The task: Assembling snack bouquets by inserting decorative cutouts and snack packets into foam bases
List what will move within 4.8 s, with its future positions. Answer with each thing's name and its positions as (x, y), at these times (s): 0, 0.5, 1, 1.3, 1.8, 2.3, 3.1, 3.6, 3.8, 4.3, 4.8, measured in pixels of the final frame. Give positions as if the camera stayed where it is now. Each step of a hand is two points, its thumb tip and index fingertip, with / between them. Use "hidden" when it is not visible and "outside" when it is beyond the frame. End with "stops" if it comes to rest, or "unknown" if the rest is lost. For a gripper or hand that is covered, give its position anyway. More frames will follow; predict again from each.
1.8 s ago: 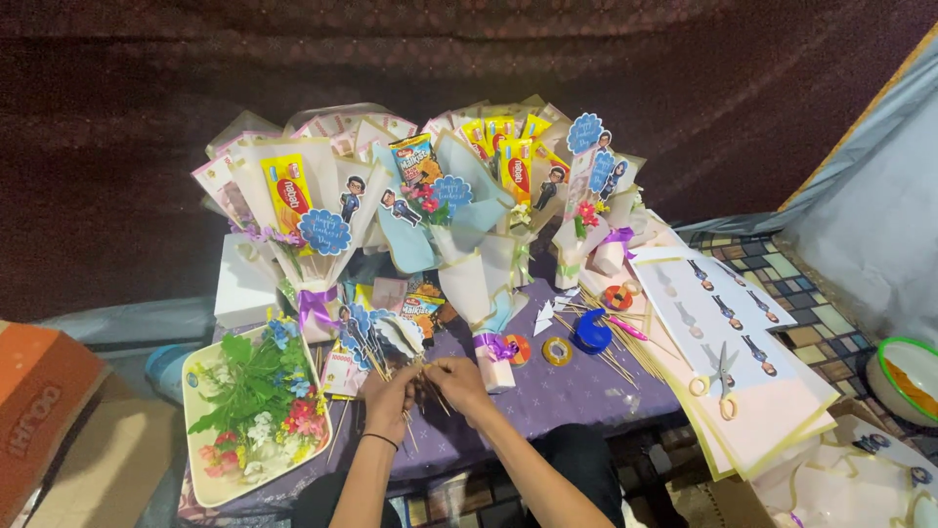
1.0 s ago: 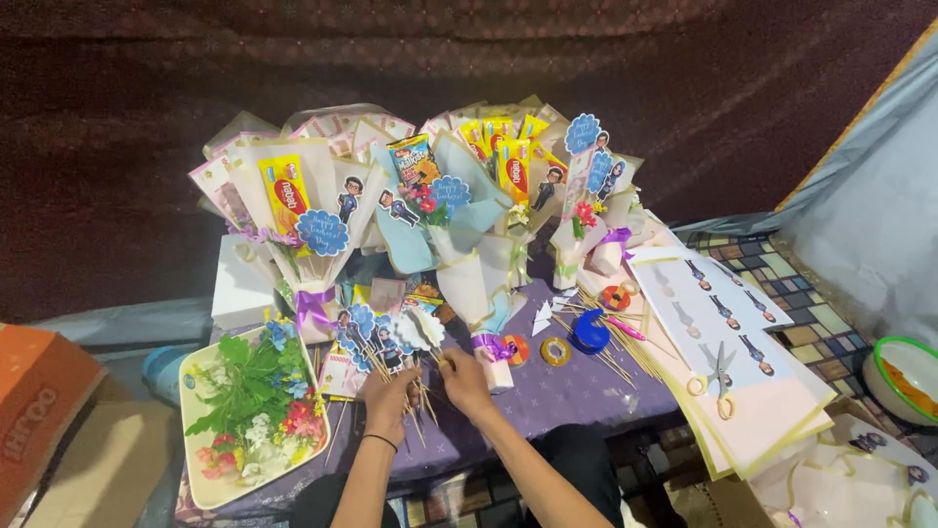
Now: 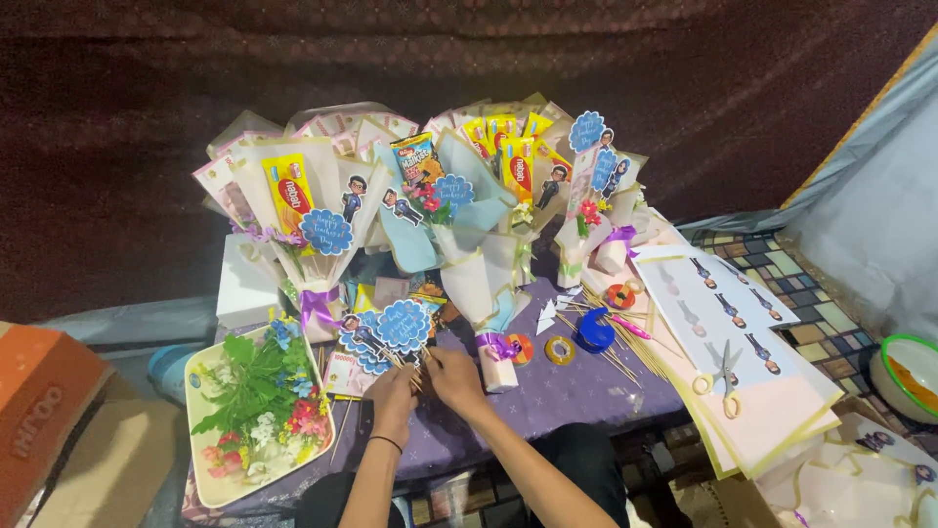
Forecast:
bunch of blue and figure cutouts on sticks: (387, 331) (381, 336) (391, 333) (397, 326) (397, 330) (396, 328) (406, 322) (396, 331) (389, 334) stops
left hand: (408, 368)/(415, 374) (412, 364)/(417, 371) (410, 362)/(418, 378) (410, 365)/(418, 370) (407, 375)/(413, 377) (406, 367)/(416, 375) (423, 373)/(426, 353) (418, 369)/(421, 358) (418, 366)/(423, 366) (412, 363)/(416, 358) (408, 362)/(411, 357)
right hand: (430, 362)/(428, 358) (431, 365)/(427, 360) (426, 376)/(425, 375) (433, 362)/(431, 359) (425, 365)/(436, 365) (434, 367)/(443, 367) (438, 373)/(441, 365) (434, 373)/(431, 364) (429, 376)/(424, 358) (413, 389)/(412, 368) (415, 389)/(423, 365)

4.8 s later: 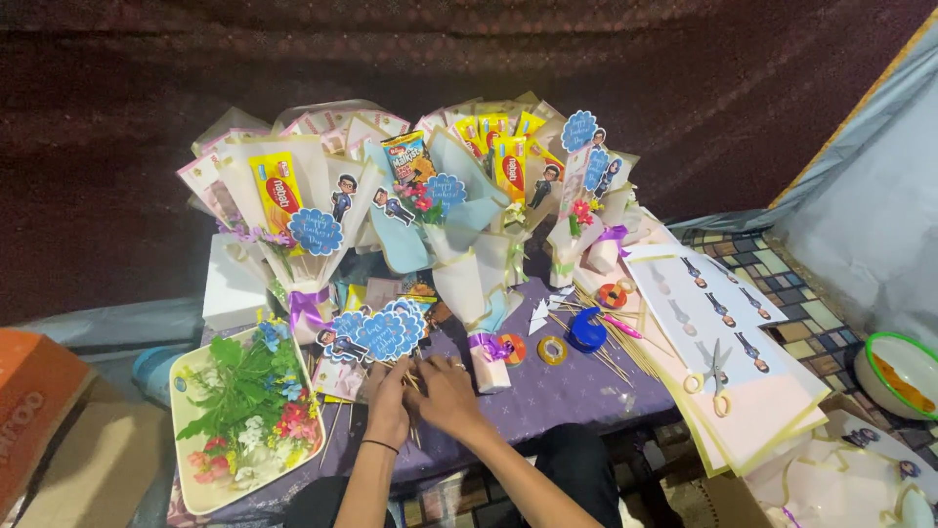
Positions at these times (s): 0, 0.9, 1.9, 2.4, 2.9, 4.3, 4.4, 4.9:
bunch of blue and figure cutouts on sticks: (377, 334) (399, 323) (403, 327) (387, 362) (388, 346) (439, 351) (433, 345) (417, 341)
blue scalloped greeting cutout on stick: hidden hidden hidden hidden hidden (446, 248) (479, 235) (427, 324)
left hand: (401, 361)/(404, 356) (430, 362)/(433, 346) (438, 364)/(444, 375) (425, 358)/(439, 361) (438, 370)/(434, 371) (462, 381)/(453, 394) (458, 372)/(449, 398) (454, 379)/(457, 383)
right hand: (408, 388)/(416, 364) (432, 388)/(433, 359) (425, 385)/(423, 382) (438, 400)/(421, 378) (415, 336)/(402, 298) (474, 233)/(464, 215) (504, 214)/(495, 198) (444, 305)/(438, 301)

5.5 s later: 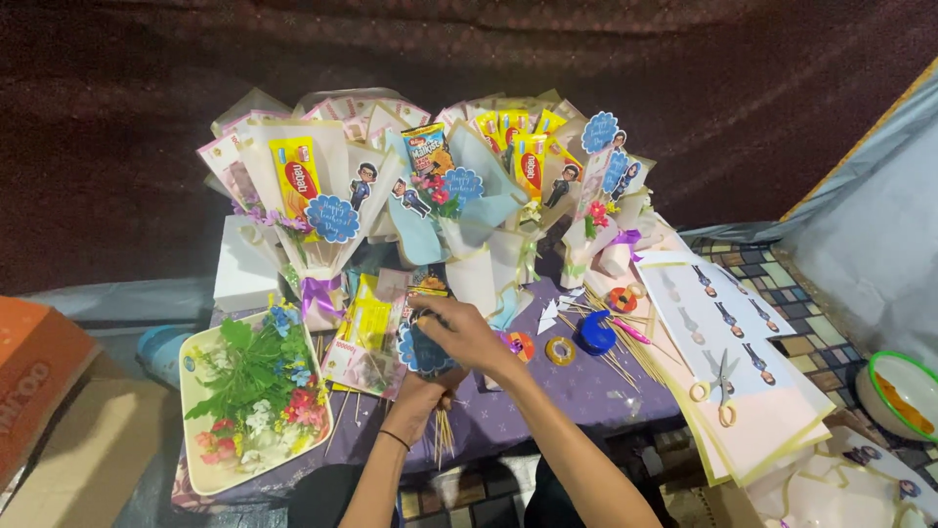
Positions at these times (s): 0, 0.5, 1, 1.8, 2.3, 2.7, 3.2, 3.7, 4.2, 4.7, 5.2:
bunch of blue and figure cutouts on sticks: (427, 346) (395, 340) (390, 326) (383, 303) (404, 297) stops
empty white bouquet wrap with purple bow: (487, 296) (487, 296) (487, 296) (487, 296) (549, 306) (563, 311) (587, 331) (566, 329) (549, 333) (565, 342) (572, 346)
orange ribbon spool: (520, 346) (520, 346) (520, 346) (520, 346) (520, 346) (520, 346) (520, 346) (520, 346) (532, 339) (544, 332) (557, 325)
left hand: (462, 372)/(460, 387) (431, 349)/(432, 350) (424, 337)/(438, 340) (391, 351)/(391, 343) (459, 374)/(455, 353) (464, 385)/(460, 368) (451, 378)/(450, 369) (473, 376)/(461, 347) (476, 383)/(475, 373) (491, 396)/(491, 381) (498, 403)/(496, 378)
right hand: (426, 325)/(414, 302) (459, 330)/(462, 294) (423, 391)/(419, 368) (401, 363)/(407, 359) (484, 354)/(514, 323) (496, 354)/(515, 331) (483, 394)/(507, 356) (480, 406)/(483, 360) (516, 352)/(511, 332) (541, 347)/(546, 314) (577, 328)/(550, 327)

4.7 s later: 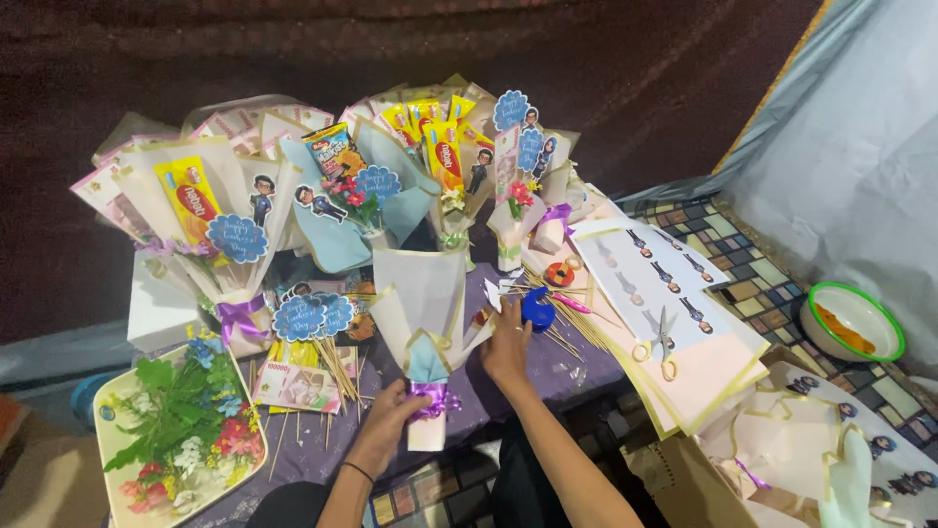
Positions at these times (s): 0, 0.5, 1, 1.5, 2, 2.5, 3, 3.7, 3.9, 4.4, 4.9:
empty white bouquet wrap with purple bow: (425, 352) (438, 355) (443, 350) (440, 368) (440, 359) (443, 345) stops
left hand: (427, 402)/(430, 384) (436, 407)/(436, 381) (436, 403)/(411, 364) (433, 394)/(423, 357) (425, 375)/(383, 347) (430, 388)/(421, 364) (391, 381)/(390, 365) (351, 368)/(337, 375) (345, 371)/(337, 380) (354, 370)/(309, 357) (314, 371)/(293, 358)
right hand: (484, 339)/(485, 306) (509, 317)/(488, 319) (491, 343)/(493, 339) (453, 409)/(459, 367) (447, 395)/(473, 353) (453, 386)/(492, 346) (460, 374)/(492, 343) (459, 377)/(482, 341) (460, 379)/(482, 342) (452, 379)/(480, 339) (441, 392)/(480, 338)

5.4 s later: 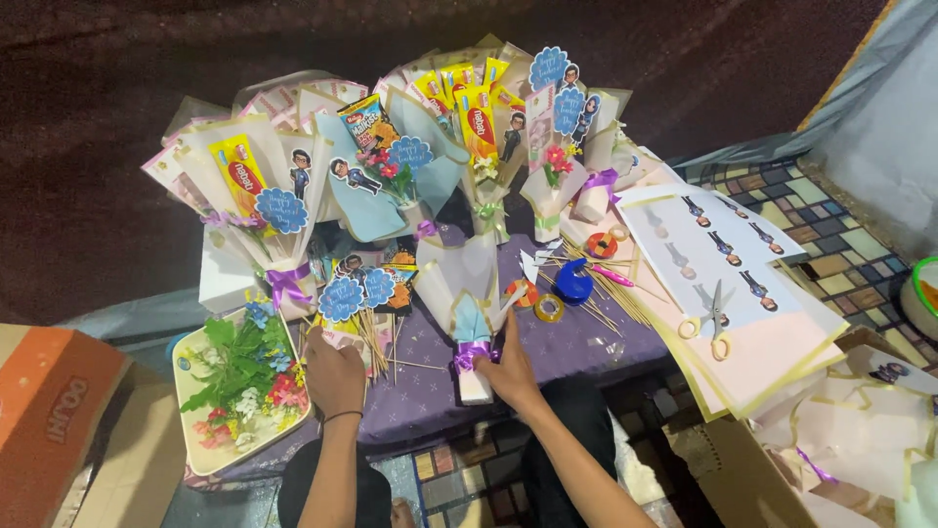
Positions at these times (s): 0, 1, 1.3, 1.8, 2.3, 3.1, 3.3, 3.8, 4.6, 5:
empty white bouquet wrap with purple bow: (467, 315) (462, 319) (462, 319) (462, 319) (462, 319) (461, 336) (459, 336) (457, 330) (441, 315) (441, 315)
blue scalloped greeting cutout on stick: hidden hidden hidden hidden hidden hidden hidden hidden (392, 293) (464, 329)
thin wooden skewer: hidden (443, 361) (472, 396) (516, 343) (528, 350) stops
left hand: (341, 352)/(318, 330) (443, 393)/(441, 376) (477, 399)/(464, 350) (460, 380)/(455, 379) (461, 382)/(452, 375) (475, 407)/(475, 382) (472, 408)/(477, 377) (376, 347)/(365, 348) (403, 348)/(403, 343) (460, 367)/(463, 364)
right hand: (473, 358)/(510, 308) (499, 356)/(497, 340) (486, 374)/(480, 376) (526, 355)/(527, 353) (510, 348)/(516, 350) (482, 397)/(485, 377) (484, 393)/(485, 380) (489, 367)/(494, 365) (515, 334)/(509, 334) (468, 323)/(473, 299)

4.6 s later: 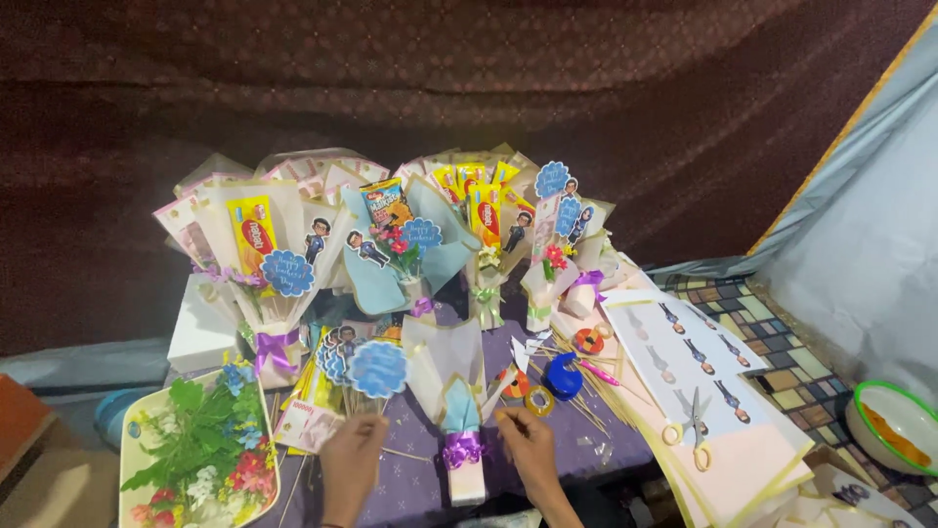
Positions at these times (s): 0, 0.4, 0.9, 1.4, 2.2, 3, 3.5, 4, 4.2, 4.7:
blue scalloped greeting cutout on stick: (378, 368) (449, 410) (454, 386) (518, 310) (511, 320) (521, 320) (522, 321) (527, 319) (523, 321) (516, 328)
left hand: (384, 428)/(382, 422) (441, 452)/(443, 448) (445, 444)/(450, 439) (461, 452)/(430, 464) (466, 458)/(452, 447) (466, 460)/(458, 447) stops
right hand: (499, 419)/(493, 418) (457, 405)/(461, 380) (457, 378)/(457, 372) (531, 305)/(528, 302) (517, 310)/(514, 310) (529, 310)/(525, 306) (529, 311)/(526, 308) (535, 308)/(535, 307) (530, 312)/(529, 306) (521, 319)/(521, 315)

